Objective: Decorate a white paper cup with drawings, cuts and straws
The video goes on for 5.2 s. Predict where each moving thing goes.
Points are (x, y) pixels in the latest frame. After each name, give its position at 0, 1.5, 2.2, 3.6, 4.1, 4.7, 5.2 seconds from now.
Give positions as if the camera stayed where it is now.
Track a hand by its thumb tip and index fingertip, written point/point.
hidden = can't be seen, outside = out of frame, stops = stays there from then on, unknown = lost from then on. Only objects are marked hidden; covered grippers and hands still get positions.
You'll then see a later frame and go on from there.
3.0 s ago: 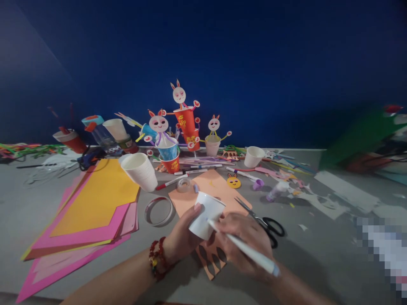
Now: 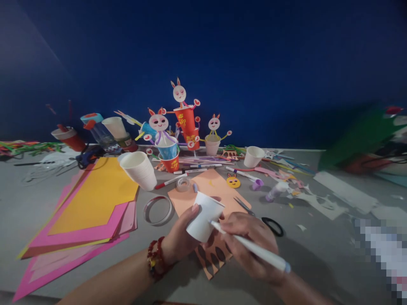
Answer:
white paper cup: (205, 217) (205, 216) (205, 215) (205, 215) (203, 213) (205, 212) (200, 210)
white marker with blue end: (252, 247) (253, 250) (238, 259) (245, 247) (250, 247) (253, 235) (239, 213)
left hand: (199, 204)/(218, 199) (198, 202)/(218, 200) (198, 202)/(217, 199) (197, 200)/(218, 201) (196, 199)/(217, 200) (198, 199)/(214, 195) (195, 199)/(205, 192)
right hand: (224, 237)/(219, 239) (225, 237)/(220, 237) (213, 248)/(207, 250) (222, 235)/(215, 232) (224, 235)/(218, 234) (236, 241)/(232, 213) (236, 220)/(223, 198)

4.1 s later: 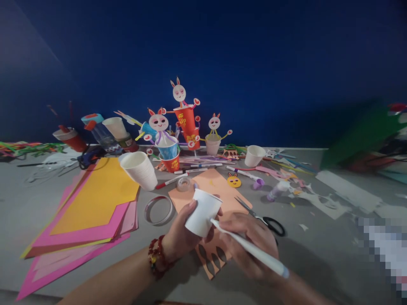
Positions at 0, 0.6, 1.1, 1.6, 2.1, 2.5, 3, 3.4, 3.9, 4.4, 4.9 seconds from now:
white marker with blue end: (250, 247) (253, 235) (239, 213) (236, 219) (231, 218) (235, 215) (227, 232) (232, 238) (234, 237) (233, 244) (233, 245)
left hand: (196, 198)/(217, 199) (198, 199)/(214, 195) (196, 198)/(205, 192) (196, 197)/(202, 193) (195, 197)/(200, 192) (197, 197)/(204, 193) (196, 194)/(207, 194) stops
right hand: (224, 235)/(218, 234) (236, 241)/(232, 213) (236, 220)/(223, 198) (231, 219)/(218, 204) (229, 219)/(216, 204) (230, 216)/(217, 204) (221, 225)/(208, 221) (224, 238)/(211, 240) (224, 236)/(208, 233) (222, 240)/(207, 238) (223, 241)/(207, 238)

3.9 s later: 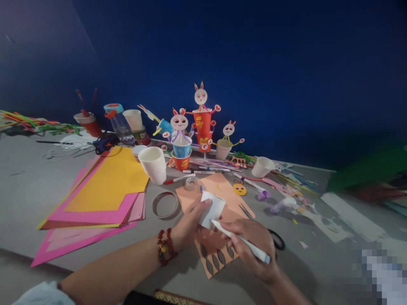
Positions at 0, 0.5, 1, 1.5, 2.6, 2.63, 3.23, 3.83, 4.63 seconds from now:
white marker with blue end: (242, 241) (240, 248) (240, 249) (242, 242) (250, 245) (248, 240) (244, 249) (244, 247) (241, 241)
right hand: (232, 239)/(218, 234) (230, 242)/(216, 238) (230, 243)/(216, 238) (237, 233)/(224, 226) (240, 237)/(226, 230) (241, 235)/(227, 226) (235, 242)/(219, 237) (234, 241)/(221, 237) (236, 231)/(224, 224)

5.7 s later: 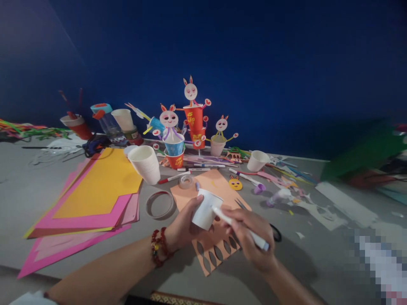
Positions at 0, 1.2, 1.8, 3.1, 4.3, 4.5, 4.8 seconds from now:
white marker with blue end: (241, 229) (234, 240) (233, 244) (247, 226) (246, 226) (250, 226) (241, 231)
right hand: (235, 223)/(221, 217) (229, 235)/(217, 235) (227, 240)/(213, 240) (242, 220)/(231, 212) (240, 222)/(230, 212) (244, 220)/(233, 212) (235, 228)/(224, 218)

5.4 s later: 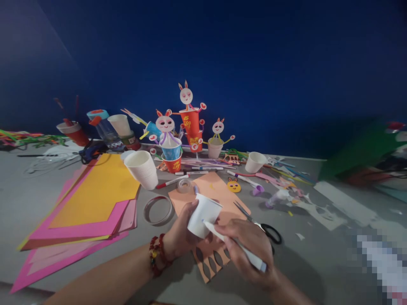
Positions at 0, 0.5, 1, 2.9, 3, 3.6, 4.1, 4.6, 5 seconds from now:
white paper cup: (204, 216) (204, 217) (203, 216) (208, 213) (209, 214) (208, 214) (211, 216) (209, 209) (207, 208)
white marker with blue end: (235, 245) (234, 242) (239, 243) (244, 207) (242, 204) (236, 204) (243, 213) (251, 195) (244, 216)
left hand: (200, 198)/(218, 203) (200, 199)/(218, 202) (199, 199)/(218, 203) (198, 205)/(207, 193) (202, 208)/(210, 196) (215, 229)/(206, 193) (200, 234)/(208, 194) (211, 231)/(204, 190) (209, 228)/(203, 190)
right hand: (233, 235)/(219, 228) (231, 235)/(217, 229) (235, 234)/(221, 229) (233, 207)/(228, 196) (231, 205)/(228, 195) (224, 210)/(222, 194) (234, 208)/(225, 199) (247, 195)/(240, 182) (235, 210)/(227, 206)

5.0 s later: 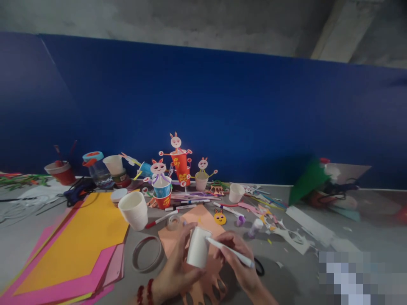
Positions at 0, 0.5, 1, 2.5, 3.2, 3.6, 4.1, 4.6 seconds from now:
white marker with blue end: (230, 252) (229, 254) (224, 270) (234, 253) (231, 255) (231, 260) stops
right hand: (222, 247)/(216, 243) (220, 251)/(215, 254) (217, 262)/(213, 268) (226, 247)/(218, 251) (226, 247)/(218, 252) (225, 251)/(218, 254) (225, 252)/(218, 256) (226, 250)/(219, 253)

